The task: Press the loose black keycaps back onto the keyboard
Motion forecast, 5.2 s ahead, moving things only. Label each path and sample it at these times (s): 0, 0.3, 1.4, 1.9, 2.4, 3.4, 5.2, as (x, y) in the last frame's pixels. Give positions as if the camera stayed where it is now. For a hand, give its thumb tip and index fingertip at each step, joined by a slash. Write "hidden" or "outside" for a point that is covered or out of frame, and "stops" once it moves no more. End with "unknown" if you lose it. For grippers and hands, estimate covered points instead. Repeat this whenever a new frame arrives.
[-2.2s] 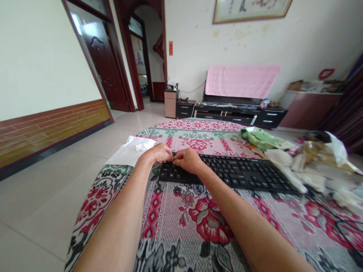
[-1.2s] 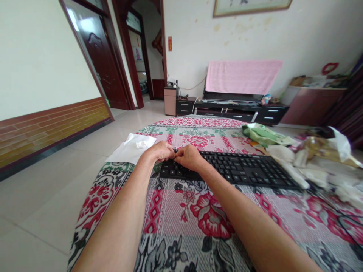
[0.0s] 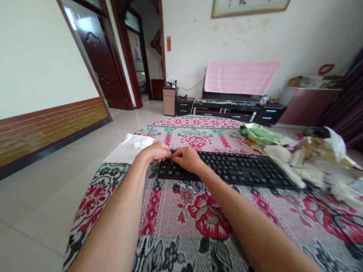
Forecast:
left hand: (170, 158)/(170, 159) (172, 156)/(171, 157) (175, 154)/(174, 159) (177, 157)/(176, 159) (181, 157)/(179, 158) (169, 148)/(172, 147) (170, 158)/(175, 152)
right hand: (174, 158)/(171, 158) (176, 158)/(173, 158) (180, 160)/(177, 156) (182, 160)/(179, 158) (182, 160)/(181, 157) (176, 159)/(174, 158) unknown

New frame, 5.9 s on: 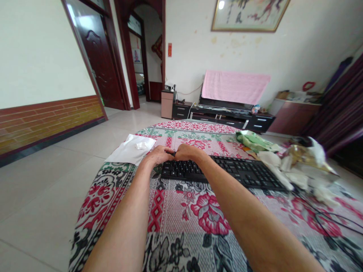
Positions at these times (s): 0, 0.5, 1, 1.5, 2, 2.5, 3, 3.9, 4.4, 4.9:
black computer keyboard: (219, 171) (219, 171) (219, 171) (219, 171) (204, 168) (211, 169) (214, 169) (218, 164) (213, 164) (214, 158)
left hand: (173, 159)/(176, 154) (172, 159)/(176, 155) (172, 159)/(175, 155) (172, 160)/(174, 155) (171, 157)/(168, 150) (170, 156)/(165, 151) (170, 155)/(165, 155) (192, 152)/(189, 151) (206, 165)/(203, 161) (204, 163)/(205, 154)

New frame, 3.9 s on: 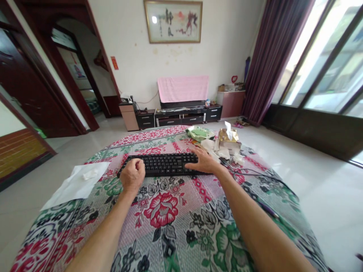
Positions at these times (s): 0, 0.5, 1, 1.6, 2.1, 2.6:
black computer keyboard: (166, 164) (164, 165) (164, 160) (169, 165) (172, 162) (185, 156)
left hand: (141, 162)/(140, 162) (156, 169)/(156, 166) (157, 167)/(157, 158) (159, 167)/(155, 158) (164, 170)/(160, 161) (177, 159)/(172, 152)
right hand: (187, 164)/(191, 150) (187, 156)/(192, 155) (186, 158)/(192, 157) (191, 161)/(194, 170) (193, 163)/(195, 171) (202, 154)/(203, 162)

